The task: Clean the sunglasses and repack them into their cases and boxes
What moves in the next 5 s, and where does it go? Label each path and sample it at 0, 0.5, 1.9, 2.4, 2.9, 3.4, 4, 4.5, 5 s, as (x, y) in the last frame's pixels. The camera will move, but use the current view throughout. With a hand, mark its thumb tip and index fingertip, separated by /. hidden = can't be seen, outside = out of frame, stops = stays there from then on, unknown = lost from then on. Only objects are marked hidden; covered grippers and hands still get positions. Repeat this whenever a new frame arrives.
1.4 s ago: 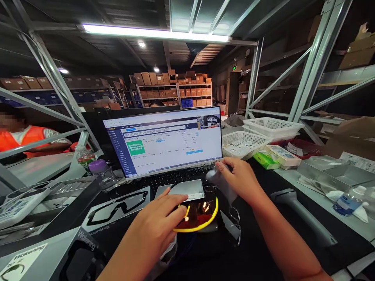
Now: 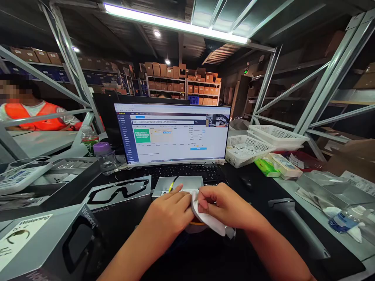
yellow-framed sunglasses: (195, 214) (195, 226) (191, 220) (191, 220) (192, 208) (195, 208) (192, 214) (169, 175) (187, 175)
light grey cleaning cloth: (208, 216) (219, 233) (211, 224) (208, 221) (222, 166) (213, 189) (207, 223) (227, 165) (191, 197)
left hand: (192, 206)/(193, 213) (188, 210)/(191, 220) (187, 209)/(190, 217) (187, 209)/(191, 214) (169, 200)/(174, 205) (173, 200)/(181, 206) (187, 207)/(192, 213) (161, 184)/(163, 180) (174, 197)/(176, 188)
right hand: (201, 207)/(208, 210) (203, 229)/(214, 213) (194, 215)/(206, 204) (194, 217)/(205, 204) (234, 157)/(231, 144) (219, 194)/(219, 189) (208, 210)/(215, 208) (234, 159)/(246, 164) (184, 196)/(202, 196)

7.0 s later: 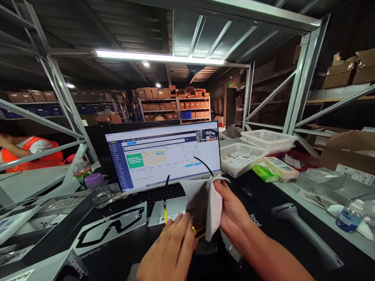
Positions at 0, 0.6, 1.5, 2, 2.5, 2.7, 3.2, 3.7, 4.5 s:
yellow-framed sunglasses: (198, 212) (191, 227) (191, 223) (170, 199) (192, 217) (187, 206) (178, 207) (178, 201) (171, 232)
light grey cleaning cloth: hidden (205, 203) (211, 190) (214, 183) (204, 206) (192, 217) (211, 200) (194, 210) (195, 257)
left hand: (190, 230)/(190, 224) (179, 225)/(187, 223) (175, 227)/(177, 225) (160, 212)/(160, 207) (185, 225)/(188, 217) (175, 222)/(180, 215) (172, 215)/(173, 213) (168, 214)/(170, 203) (167, 232)/(183, 215)

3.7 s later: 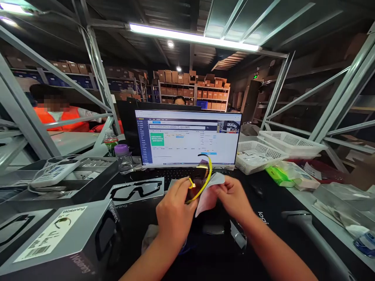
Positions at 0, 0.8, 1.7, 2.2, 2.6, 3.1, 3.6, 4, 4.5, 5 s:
yellow-framed sunglasses: (199, 182) (193, 206) hidden hidden hidden (161, 170) (158, 169) (158, 169) (159, 165) (166, 166)
light grey cleaning cloth: (209, 194) (209, 230) (263, 192) (267, 196) stops
small translucent protective sheet: (238, 236) (238, 236) (238, 236) (235, 218) (227, 189) (219, 196) (216, 194) (218, 192) (207, 206) (199, 211)
left hand: (189, 191)/(192, 182) (190, 205)/(204, 194) unknown
right hand: (210, 184)/(225, 194) (199, 215)/(212, 219) (248, 188)/(247, 184) (213, 187)/(213, 183) (224, 188)/(227, 184) (211, 197)/(210, 187) (212, 190)/(214, 189) (212, 189)/(217, 190) (210, 195)/(213, 197) (203, 211)/(203, 205)

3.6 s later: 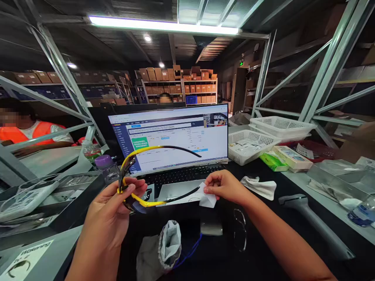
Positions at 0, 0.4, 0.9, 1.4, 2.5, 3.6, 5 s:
yellow-framed sunglasses: (132, 183) (131, 183) (132, 178) (142, 178) (147, 181) (179, 195) (202, 192)
small translucent protective sheet: (206, 197) (207, 195) (198, 211) (194, 215) (200, 194) (185, 182) hidden
left hand: (138, 182)/(133, 181) (141, 183)/(136, 181) (140, 185)/(132, 181) (148, 186)/(141, 179) (154, 184)/(148, 182) (181, 189)/(179, 195) (160, 231)/(154, 233)
right hand: (201, 193)/(204, 190) (200, 193)/(207, 192) (200, 199)/(205, 199) (198, 214)/(197, 208) (208, 193)/(204, 192) (193, 210)/(184, 214) (213, 182)/(212, 179)

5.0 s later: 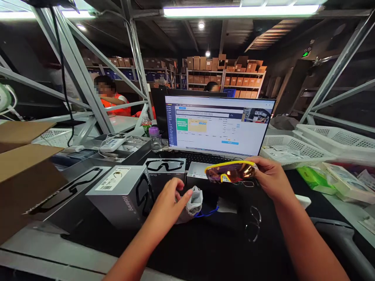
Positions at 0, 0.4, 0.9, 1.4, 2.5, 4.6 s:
yellow-framed sunglasses: (230, 173) (212, 189) (204, 206) (196, 201) (186, 222) hidden
grey pouch with blue drawstring: (191, 205) (189, 209) (173, 212) (173, 211) (165, 210) (189, 218)
left hand: (190, 189)/(184, 189) (186, 204)/(184, 213) (182, 212)/(183, 227) (184, 216)/(183, 228) (172, 221)/(174, 236) (163, 245)/(164, 252)
right hand: (243, 167)/(241, 165) (230, 180)/(228, 178) (212, 207)/(218, 204) (202, 205)/(210, 203) (197, 222)/(186, 221) (233, 166)/(228, 160)

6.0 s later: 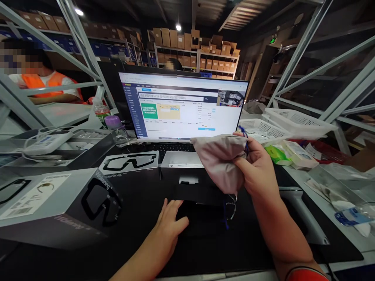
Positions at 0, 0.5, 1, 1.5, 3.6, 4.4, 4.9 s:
grey pouch with blue drawstring: (221, 162) (167, 175) (184, 210) (182, 223) (181, 236) (181, 236) hidden
black glasses case: (196, 207) (192, 215) (189, 222) (187, 230) (185, 235) (183, 243) (173, 197)
clear lens insert frame: (215, 170) (215, 170) (215, 170) (215, 170) (220, 153) (173, 239) hidden
left hand: (170, 235)/(183, 231) (171, 241)/(195, 225) (169, 243)/(189, 228) (178, 241)/(183, 232) (163, 271)/(168, 275) (161, 259)/(168, 251) (153, 255)/(145, 203)
right hand: (232, 156)/(233, 134) (187, 173)/(180, 156) (195, 216)/(192, 221) (188, 237)/(175, 226) (230, 163)/(228, 165) (195, 269)/(184, 207) (185, 222)/(187, 179)

